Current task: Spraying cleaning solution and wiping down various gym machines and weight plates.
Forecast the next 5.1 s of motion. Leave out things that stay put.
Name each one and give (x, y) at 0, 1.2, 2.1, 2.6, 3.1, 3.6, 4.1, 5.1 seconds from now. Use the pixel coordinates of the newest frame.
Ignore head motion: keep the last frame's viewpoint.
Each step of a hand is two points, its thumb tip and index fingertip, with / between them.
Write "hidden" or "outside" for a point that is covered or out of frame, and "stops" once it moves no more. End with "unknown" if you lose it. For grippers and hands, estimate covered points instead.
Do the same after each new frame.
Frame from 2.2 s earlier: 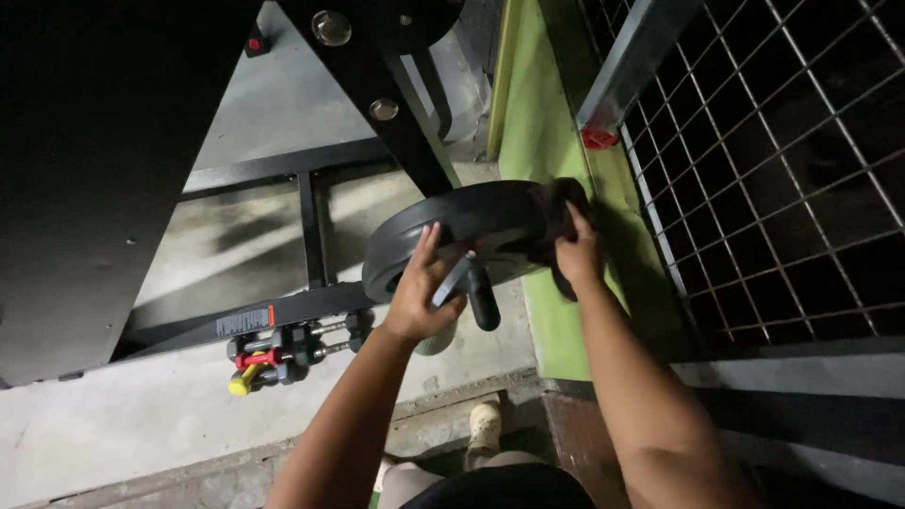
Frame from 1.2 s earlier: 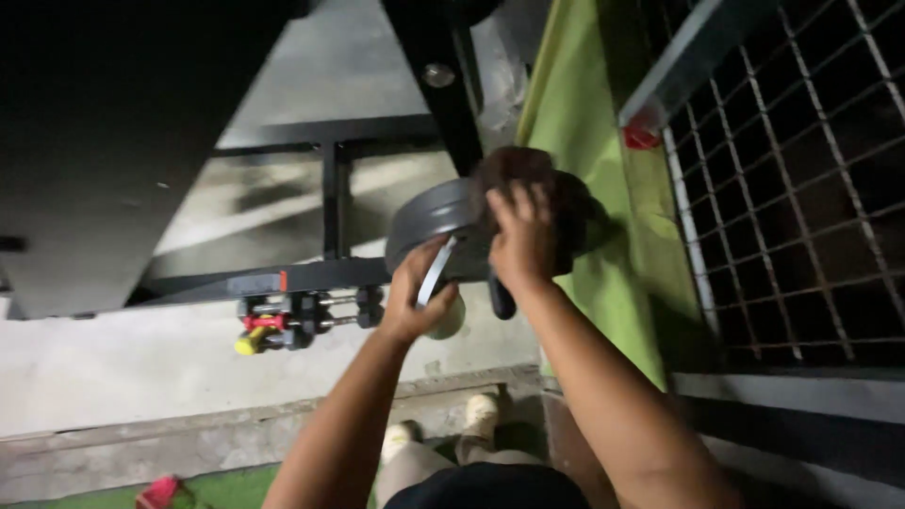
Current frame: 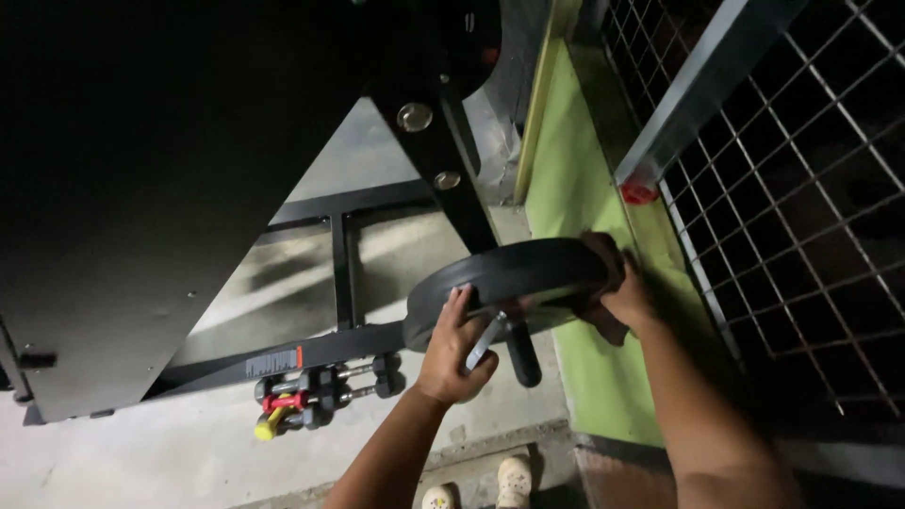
brown cleaning cloth: (605, 283) (471, 282) (420, 314) (591, 294) (607, 295) (498, 293) (547, 271) (596, 287)
spray bottle: (478, 353) (413, 403) (412, 426) (494, 372) (475, 364) (386, 426) (404, 435) (464, 409)
large black weight plate with red labels: (509, 297) (492, 298) (513, 309) (511, 325) (513, 319) (469, 327) (494, 326) (511, 327)
left hand: (487, 361)/(490, 312) (426, 397)/(423, 353) (417, 403)/(403, 370) (506, 367)/(487, 323) (488, 372)/(476, 329) (399, 408)/(382, 373) (418, 419)/(409, 378) (479, 404)/(468, 352)
right hand: (602, 294)/(623, 248) (503, 310)/(477, 281) (424, 364)/(409, 342) (601, 316)/(609, 267) (608, 307)/(624, 261) (455, 339)/(438, 302) (544, 304)/(534, 267) (604, 300)/(607, 263)

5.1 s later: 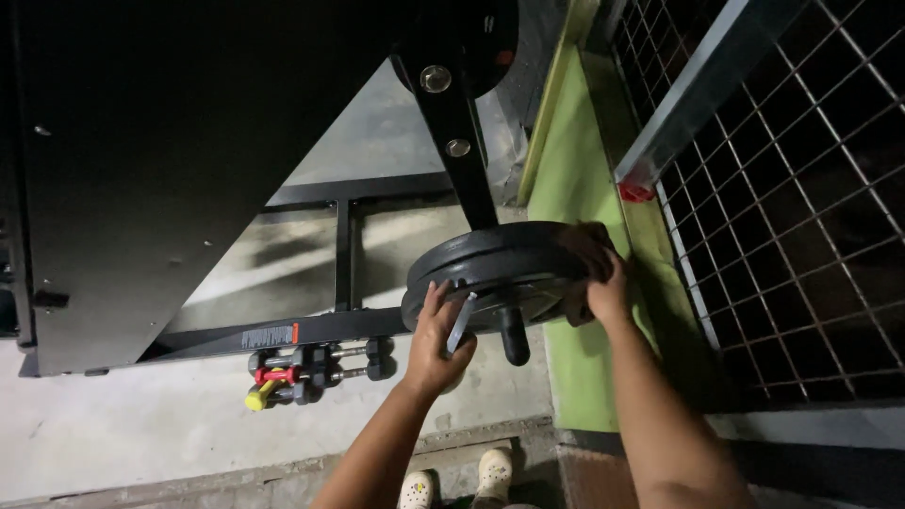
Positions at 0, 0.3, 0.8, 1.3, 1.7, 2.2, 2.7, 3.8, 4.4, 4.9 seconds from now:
brown cleaning cloth: (585, 266) (543, 252) (596, 271) (551, 245) (537, 250) (556, 251) (572, 238) (557, 249) (347, 370) outside
spray bottle: (457, 342) (477, 323) (472, 326) (452, 322) (482, 325) (474, 352) (439, 345) (384, 363) (321, 489) outside
large black weight plate with red labels: (505, 286) (502, 278) (510, 284) (522, 274) (518, 277) (517, 279) (517, 277) (513, 275) hidden hidden
left hand: (470, 340)/(466, 293) (490, 321)/(487, 279) (484, 323)/(483, 282) (462, 317)/(460, 279) (496, 329)/(496, 282) (496, 335)/(492, 291) (454, 330)/(445, 290) (400, 350)/(402, 319) (344, 466)/(326, 423) outside
right hand: (591, 278)/(598, 245) (530, 284)/(522, 245) (598, 271)/(615, 251) (528, 260)/(521, 238) (552, 278)/(545, 240) (535, 291)/(527, 257) (567, 267)/(565, 235) (564, 249)/(555, 217) (404, 342)/(363, 330) (246, 473)/(229, 471)

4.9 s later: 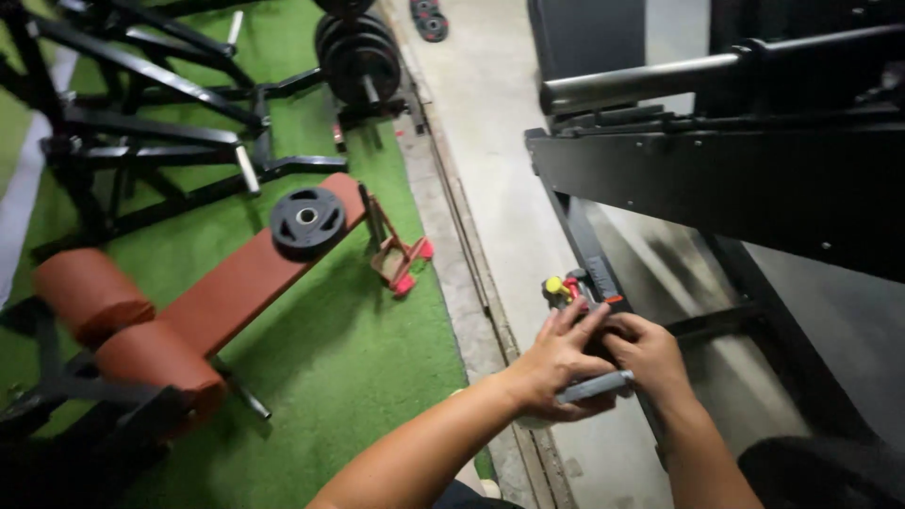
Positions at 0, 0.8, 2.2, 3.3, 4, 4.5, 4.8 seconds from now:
brown cleaning cloth: (605, 346) (461, 269) (311, 171) (346, 188) (341, 174) (348, 112) (402, 131)
spray bottle: (573, 399) (433, 283) (263, 185) (312, 207) (320, 189) (341, 180) (378, 168)
left hand: (598, 415)/(619, 384) (442, 284)/(445, 255) (271, 173)/(269, 166) (322, 204)/(323, 195) (326, 189)/(326, 178) (375, 189)/(383, 187) (390, 184)/(412, 175)
right hand: (609, 339)/(603, 324) (469, 256)/(466, 242) (342, 159)/(339, 162) (385, 195)/(385, 196) (367, 180)/(372, 178) (348, 125)/(348, 113) (403, 131)/(409, 127)

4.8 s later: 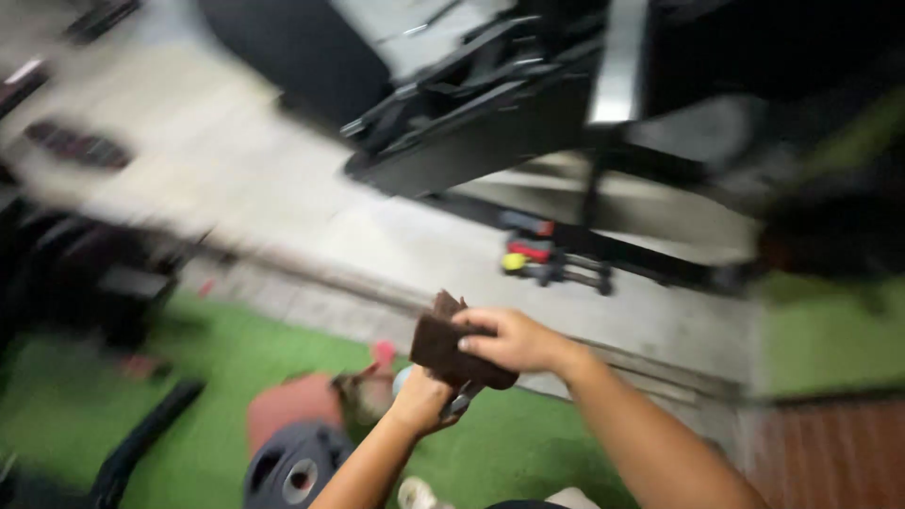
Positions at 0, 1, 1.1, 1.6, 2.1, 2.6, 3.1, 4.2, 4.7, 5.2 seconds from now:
brown cleaning cloth: (455, 346) (858, 432) (873, 439) outside outside outside (904, 359) (858, 309) outside outside
spray bottle: (431, 392) (789, 429) (795, 419) (841, 376) (902, 359) outside outside outside outside outside
left hand: (463, 396)/(478, 366) (812, 428)/(838, 406) (817, 410)/(838, 397) (865, 371)/(890, 355) outside outside outside outside outside outside
right hand: (464, 348)/(451, 331) (887, 445)/(859, 430) outside/(883, 427) outside outside outside (895, 348)/(890, 346) (862, 308)/(853, 301) outside outside

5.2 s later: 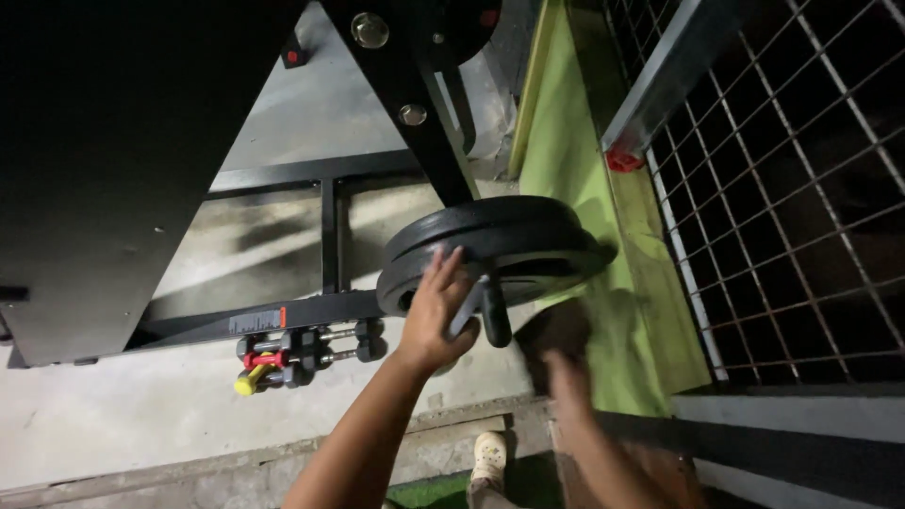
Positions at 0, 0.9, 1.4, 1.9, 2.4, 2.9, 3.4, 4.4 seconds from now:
brown cleaning cloth: (552, 339) (583, 231) (539, 244) (494, 257) (587, 240) (521, 242) (607, 253) (545, 286)
spray bottle: (458, 325) (411, 329) (464, 330) (459, 325) (428, 325) (460, 323) (452, 331) (447, 379)
left hand: (472, 329)/(477, 277) (427, 317)/(426, 281) (480, 328)/(481, 282) (469, 325)/(466, 294) (438, 331)/(438, 293) (473, 326)/(479, 278) (467, 326)/(472, 278) (459, 371)/(451, 334)
right hand: (548, 349)/(565, 342) (580, 259)/(589, 239) (553, 273)/(556, 251) (513, 288)/(506, 259) (593, 272)/(604, 256) (538, 271)/(536, 244) (586, 272)/(612, 263) (521, 285)/(537, 272)

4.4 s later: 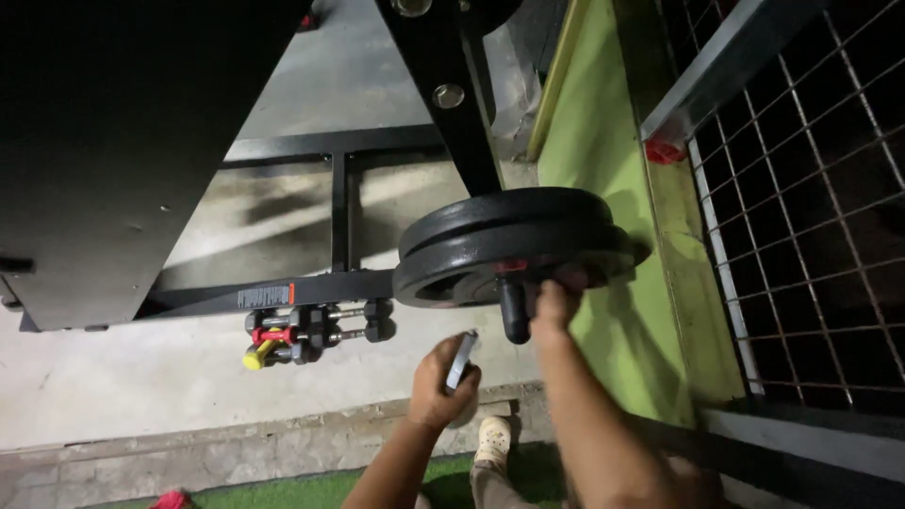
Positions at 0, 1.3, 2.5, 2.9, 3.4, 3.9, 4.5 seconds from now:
brown cleaning cloth: (560, 280) (533, 353) (567, 224) (461, 258) (605, 227) (557, 235) (599, 231)
spray bottle: (460, 382) (438, 376) (449, 321) (441, 330) (451, 348) (477, 331) (441, 325)
large black weight plate with red labels: (512, 263) (512, 263) (519, 262) (534, 257) (512, 270) (502, 267) (510, 270)
left hand: (472, 374)/(465, 335) (452, 376)/(443, 337) (457, 326)/(463, 300) (454, 334)/(461, 295) (468, 343)/(467, 307) (486, 338)/(480, 315) (454, 324)/(441, 261)
right hand: (536, 279)/(552, 264) (529, 357)/(534, 357) (575, 251)/(590, 223) (482, 284)/(468, 248) (596, 254)/(611, 232) (569, 261)/(571, 234) (594, 253)/(607, 233)

